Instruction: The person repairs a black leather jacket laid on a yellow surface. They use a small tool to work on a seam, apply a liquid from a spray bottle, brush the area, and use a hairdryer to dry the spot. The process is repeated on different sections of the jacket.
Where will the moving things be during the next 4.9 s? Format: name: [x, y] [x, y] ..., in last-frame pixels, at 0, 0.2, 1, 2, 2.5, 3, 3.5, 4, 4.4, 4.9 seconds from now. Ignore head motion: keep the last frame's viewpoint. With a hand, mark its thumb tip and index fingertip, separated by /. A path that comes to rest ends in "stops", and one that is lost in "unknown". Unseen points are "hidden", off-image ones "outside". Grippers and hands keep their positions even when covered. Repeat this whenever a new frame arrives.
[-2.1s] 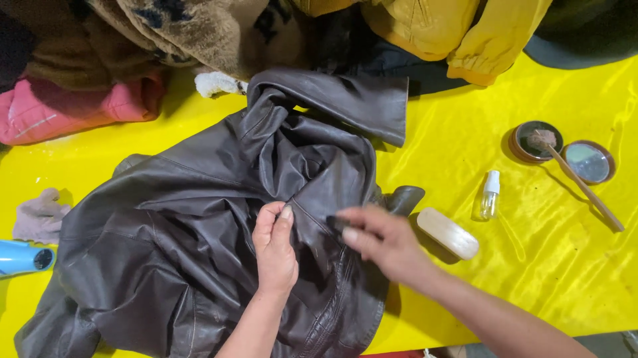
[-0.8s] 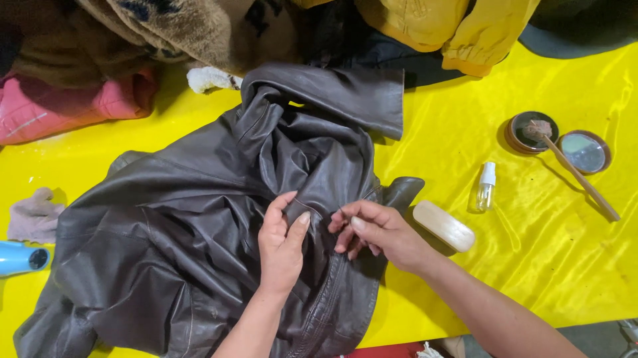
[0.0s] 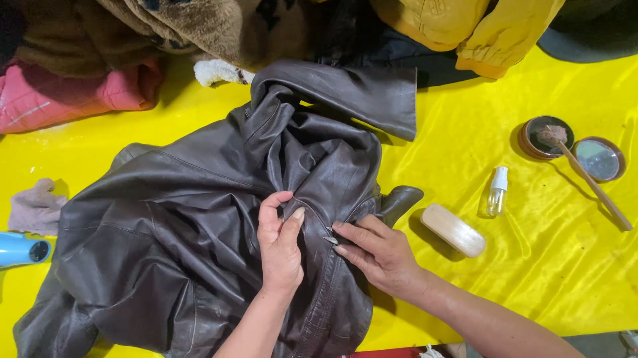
pink thread snips: [337, 239] [345, 232] [360, 268] [336, 174] [331, 197] [324, 195] [419, 187] [533, 177] [540, 205] [540, 205]
wooden bristle brush: [454, 231] [454, 231] [454, 231] [454, 231] [454, 231] [454, 231] [454, 231] [454, 231] [448, 225] [353, 235]
left hand: [299, 212]/[292, 198] [305, 212]/[296, 197] [314, 206]/[317, 173] [311, 220]/[281, 186] [322, 225]/[294, 190] [327, 225]/[294, 189] [324, 227]/[294, 187] [359, 252]/[349, 210] [389, 327]/[384, 268] [386, 294]/[361, 235]
right hand: [341, 249]/[336, 227] [352, 239]/[340, 229] [362, 274]/[357, 261] [327, 174]/[328, 170] [321, 200]/[318, 183] [324, 203]/[325, 192] [328, 174]/[327, 172] [526, 180]/[530, 167] [452, 234]/[449, 212] [364, 243]/[345, 222]

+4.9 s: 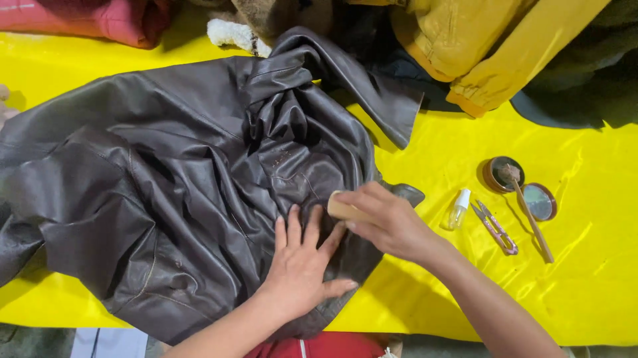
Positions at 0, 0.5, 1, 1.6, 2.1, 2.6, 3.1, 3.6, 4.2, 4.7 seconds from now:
black leather jacket: [214, 174] [214, 174] [214, 174] [214, 174] [214, 174] [207, 184] [211, 179] [207, 182] [209, 184] [206, 191]
wooden bristle brush: [351, 208] [338, 218] [314, 177] [354, 172] [321, 184] [404, 234] [456, 239] stops
left hand: [353, 282]/[343, 222] [351, 285]/[349, 228] [349, 288]/[346, 234] [325, 254]/[328, 218] [325, 256]/[329, 222] [315, 221]/[308, 207] [317, 233]/[320, 176] [318, 236]/[302, 166] [297, 196]/[275, 183] [274, 164]/[272, 153]
right hand: [351, 224]/[338, 202] [335, 226]/[321, 213] [320, 192]/[310, 172] [348, 185]/[348, 161] [317, 190]/[312, 157] [398, 251]/[390, 216] [337, 249]/[338, 211] [332, 257]/[328, 220] [306, 193]/[311, 164] [297, 168]/[303, 160]

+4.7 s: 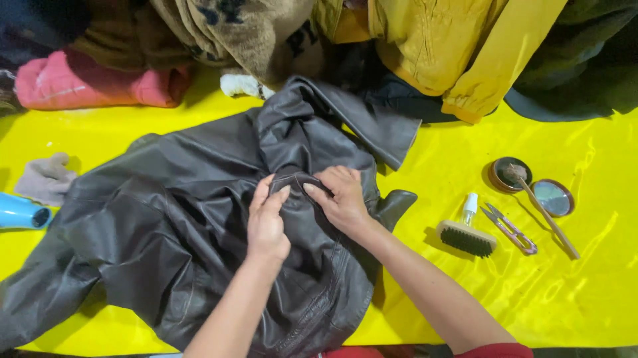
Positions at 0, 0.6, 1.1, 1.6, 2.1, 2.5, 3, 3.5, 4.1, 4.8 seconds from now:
black leather jacket: [229, 217] [229, 215] [231, 215] [230, 215] [234, 217] [236, 218] [237, 217] [237, 206] [242, 201] [240, 207]
left hand: [285, 186]/[283, 177] [276, 178]/[282, 183] [273, 179]/[282, 175] [277, 178]/[282, 170] [310, 223]/[307, 216] [311, 229]/[306, 218] [359, 315]/[350, 253] [256, 269]/[286, 259] [298, 273]/[334, 264] [350, 258]/[363, 246]
right hand: [305, 188]/[311, 180] [287, 182]/[298, 183] [303, 190]/[299, 174] [316, 234]/[311, 178] [292, 218]/[294, 171] [297, 200]/[301, 174] [298, 190]/[286, 132] [344, 111]/[360, 113] [336, 188]/[321, 177] [334, 155]/[343, 154]

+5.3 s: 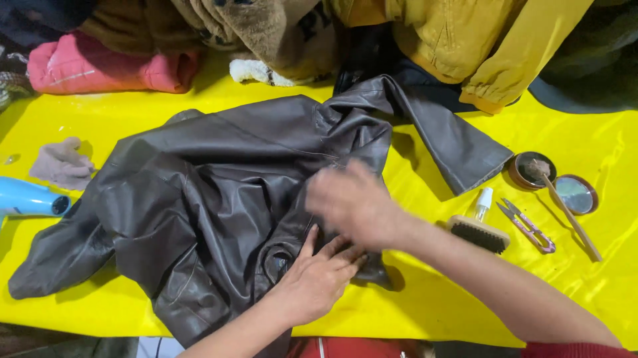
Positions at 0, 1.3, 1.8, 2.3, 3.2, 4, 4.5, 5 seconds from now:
blue hair dryer: [24, 198] [24, 198] [15, 210] [88, 196] [275, 160] outside hidden hidden
left hand: [344, 279]/[364, 259] outside [33, 253]/[22, 239] unknown
right hand: [332, 207]/[315, 198] [318, 239]/[321, 175] [318, 235]/[329, 170] [318, 232]/[334, 164] [323, 228]/[339, 163] [322, 225]/[332, 169] [320, 226]/[333, 169] [383, 177]/[391, 156]

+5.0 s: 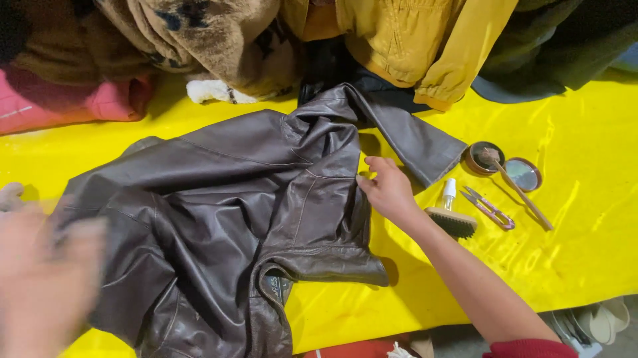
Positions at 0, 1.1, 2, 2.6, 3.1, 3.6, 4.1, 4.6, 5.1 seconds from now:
black leather jacket: [219, 214] [211, 228] [223, 225] [214, 232] stops
long wooden polish applicator: [518, 190] [518, 190] [518, 190] [509, 165] [349, 189] [341, 180] [361, 199] [391, 213] [417, 188]
left hand: [95, 226]/[52, 208] [321, 168]/[326, 156] [309, 206]/[299, 168] [309, 237]/[305, 168] [310, 232]/[281, 160] [310, 233]/[275, 160] [307, 233]/[276, 156] [307, 234]/[287, 158] [333, 243]/[297, 176]
right hand: [358, 182]/[363, 161] [336, 209]/[331, 192] [428, 168]/[427, 147] [508, 164]/[488, 147] [327, 194]/[303, 184] [318, 179]/[293, 169] [337, 206]/[313, 195] [367, 216]/[347, 204] [396, 185]/[379, 167]

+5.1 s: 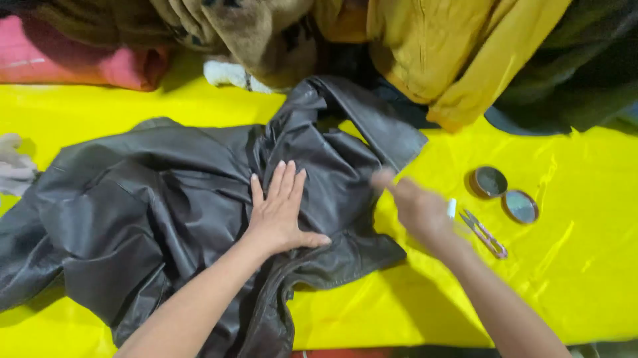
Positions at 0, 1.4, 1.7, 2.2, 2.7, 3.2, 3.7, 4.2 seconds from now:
long wooden polish applicator: [419, 203] [351, 214] [341, 207] [449, 169] [524, 206] [524, 218] stops
small clear spray bottle: [451, 211] [451, 211] [451, 211] [451, 211] [451, 211] [451, 211] [451, 211] [455, 180]
left hand: [328, 245]/[302, 173] [312, 238]/[288, 160] [307, 244]/[284, 169] [308, 243]/[284, 167] [310, 248]/[285, 172] [321, 240]/[281, 169] [285, 192]/[277, 172] [284, 194]/[277, 165]
right hand: [398, 197]/[384, 177] [323, 220]/[302, 215] [319, 209]/[294, 204] [426, 168]/[409, 149] [504, 195]/[497, 180] [474, 240]/[481, 223] [471, 233]/[468, 221] [442, 183]/[454, 167]

